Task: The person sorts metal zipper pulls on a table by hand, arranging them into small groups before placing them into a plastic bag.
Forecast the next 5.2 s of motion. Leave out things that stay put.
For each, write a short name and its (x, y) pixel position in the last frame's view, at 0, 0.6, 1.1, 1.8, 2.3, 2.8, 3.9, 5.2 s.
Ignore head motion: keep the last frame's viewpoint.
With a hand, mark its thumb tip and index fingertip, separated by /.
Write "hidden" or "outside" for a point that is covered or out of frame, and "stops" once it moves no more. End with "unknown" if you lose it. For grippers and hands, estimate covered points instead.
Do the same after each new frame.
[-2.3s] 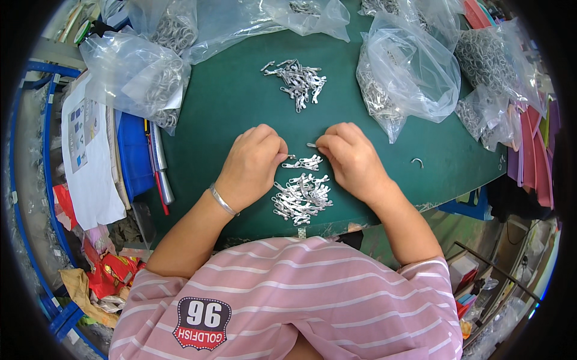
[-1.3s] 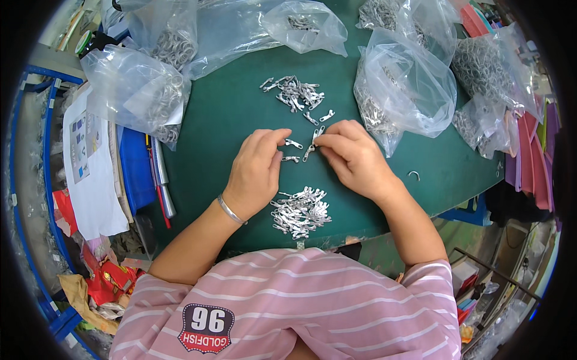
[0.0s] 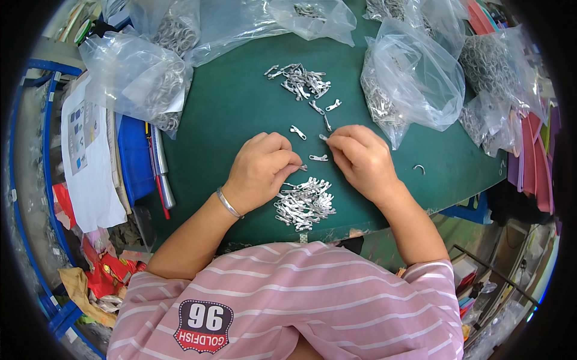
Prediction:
silver zipper pull: (324, 138) (303, 150) stops
silver zipper pull: (298, 132) (298, 132) (298, 132) (309, 143) stops
left hand: (293, 166)/(295, 161) (291, 170)/(292, 165) (282, 158)/(286, 155) (282, 157)/(285, 155) (281, 157)/(284, 155) (281, 154)/(284, 152) (286, 127)/(291, 119) (284, 133)/(281, 128)
right hand: (332, 149)/(330, 142) (322, 165)/(320, 160) (314, 152)/(309, 144) (322, 141)/(309, 134) (316, 143)/(309, 137) (321, 148)/(313, 139) (350, 124)/(346, 118) (322, 140)/(315, 132)

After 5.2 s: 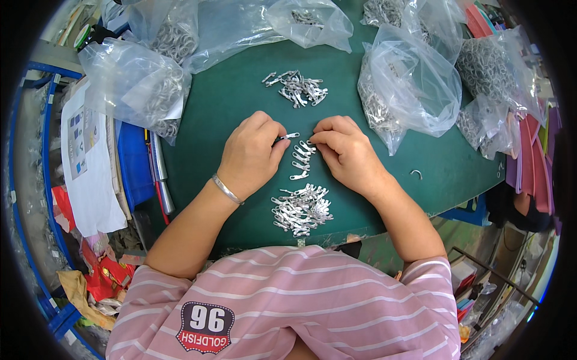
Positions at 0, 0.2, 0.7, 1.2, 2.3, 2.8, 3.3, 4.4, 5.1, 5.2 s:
small bunch of metal zipper pulls: (299, 88) (299, 88) (299, 88) (299, 88) (302, 110) (283, 123) (284, 118) stops
silver zipper pull: (289, 136) (284, 139) (283, 150) hidden hidden hidden hidden hidden hidden hidden
silver zipper pull: hidden hidden hidden hidden hidden hidden hidden (278, 158) (299, 172) (301, 175)
left hand: (282, 140)/(279, 134) (278, 147)/(276, 141) (275, 153)/(276, 148) (280, 175)/(290, 162) (294, 113)/(296, 95) (279, 153)/(279, 125) (276, 168)/(281, 148) (266, 161)/(272, 155) (289, 174)/(295, 168) (290, 175)/(295, 169)
right hand: (320, 147)/(313, 139) (320, 145)/(316, 140) (330, 144)/(310, 132) (321, 180)/(300, 163) (306, 120)/(298, 94) (309, 143)/(296, 135) (313, 161)/(303, 152) (329, 169)/(318, 162) (332, 163)/(330, 156) (325, 168)/(324, 161)

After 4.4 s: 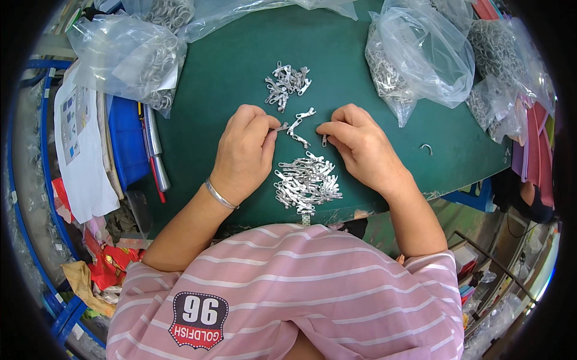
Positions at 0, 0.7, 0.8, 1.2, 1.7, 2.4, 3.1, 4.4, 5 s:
silver zipper pull: (280, 128) (303, 143) (305, 145) (303, 145) (299, 148) (294, 148) (294, 148) hidden hidden
silver zipper pull: (325, 139) (323, 133) (321, 135) (322, 137) (322, 137) (304, 141) (304, 138) hidden hidden
left hand: (268, 131)/(274, 124) (293, 145)/(299, 138) (293, 145)/(299, 139) (291, 147)/(296, 140) (285, 152)/(289, 147) (274, 132)/(275, 126) (272, 136)/(272, 130) (260, 118)/(264, 105) (269, 125)/(267, 120)
right hand: (335, 140)/(324, 131) (338, 132)/(336, 125) (331, 139)/(330, 130) (332, 137)/(330, 129) (332, 131)/(327, 126) (315, 138)/(311, 132) (337, 141)/(336, 130) (320, 141)/(316, 137) (325, 121)/(318, 116)

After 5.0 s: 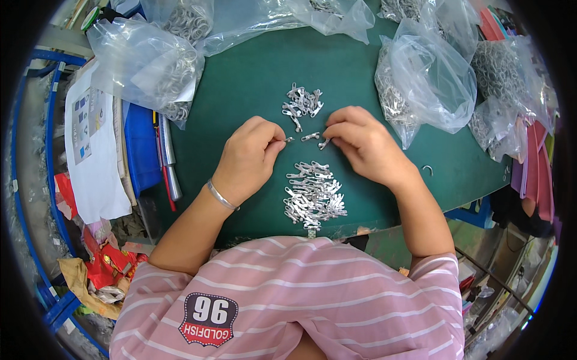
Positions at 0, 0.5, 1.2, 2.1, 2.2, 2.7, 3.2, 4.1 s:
silver zipper pull: (288, 139) (293, 146) (298, 162) stops
left hand: (281, 143)/(280, 138) (281, 144)/(285, 136) (291, 144)/(296, 135) (271, 121)/(282, 111) (281, 118)/(291, 108) (291, 129)/(295, 120) (296, 137)/(293, 130) (287, 139)/(289, 132)
right hand: (334, 142)/(328, 137) (333, 148)/(331, 143) (321, 142)/(317, 137) (333, 143)/(318, 131) (332, 130)/(316, 116) (328, 132)/(325, 123) (331, 138)/(327, 131) (328, 131)/(328, 127)

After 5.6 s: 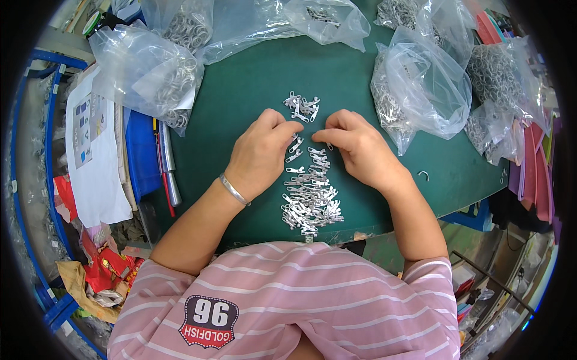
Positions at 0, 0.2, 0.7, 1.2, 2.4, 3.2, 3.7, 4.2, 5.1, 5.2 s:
small bunch of metal zipper pulls: (302, 107) (302, 107) (302, 107) (308, 126) hidden (322, 117) stops
silver zipper pull: hidden hidden hidden (280, 99) (280, 99) (280, 99) (280, 99) (286, 113) (297, 138) (300, 141)
left hand: (288, 138)/(294, 128) (282, 132)/(288, 124) (299, 169)/(304, 163) (291, 142)/(295, 133) (273, 144)/(278, 135) (284, 152)/(287, 149) (284, 135)/(299, 132) (286, 115)/(288, 110) (289, 139)/(292, 136) (291, 142)/(295, 139)
right hand: (334, 141)/(323, 136) (334, 142)/(332, 138) (330, 169)/(315, 164) (336, 137)/(322, 125) (304, 135)/(299, 131) (327, 143)/(322, 140) (332, 151)/(323, 145) (316, 129)/(315, 119) (325, 144)/(323, 139) (329, 144)/(327, 139)

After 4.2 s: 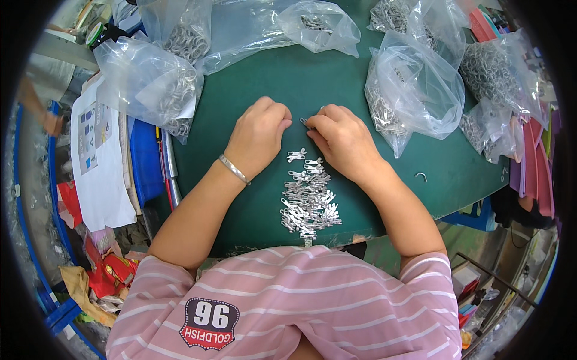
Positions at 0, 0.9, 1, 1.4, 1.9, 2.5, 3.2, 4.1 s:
large bunch of metal zipper pulls: (309, 200) (309, 200) (309, 200) (309, 200) (309, 200) (309, 200) (309, 200) (307, 143)
silver zipper pull: (283, 120) (294, 144) (297, 147) (292, 148) hidden hidden hidden hidden
left hand: (283, 121)/(285, 116) (287, 145)/(289, 142) (288, 148)/(292, 145) (275, 136)/(278, 133) (288, 134)/(294, 127) (290, 129)/(296, 121) (297, 147)/(304, 112) (272, 166)/(268, 141)
right hand: (313, 134)/(311, 125) (321, 149)/(320, 144) (325, 149)/(324, 143) (324, 134)/(326, 130) (336, 126)/(330, 121) (321, 121)/(320, 116) (318, 147)/(305, 132) (292, 143)/(292, 130)

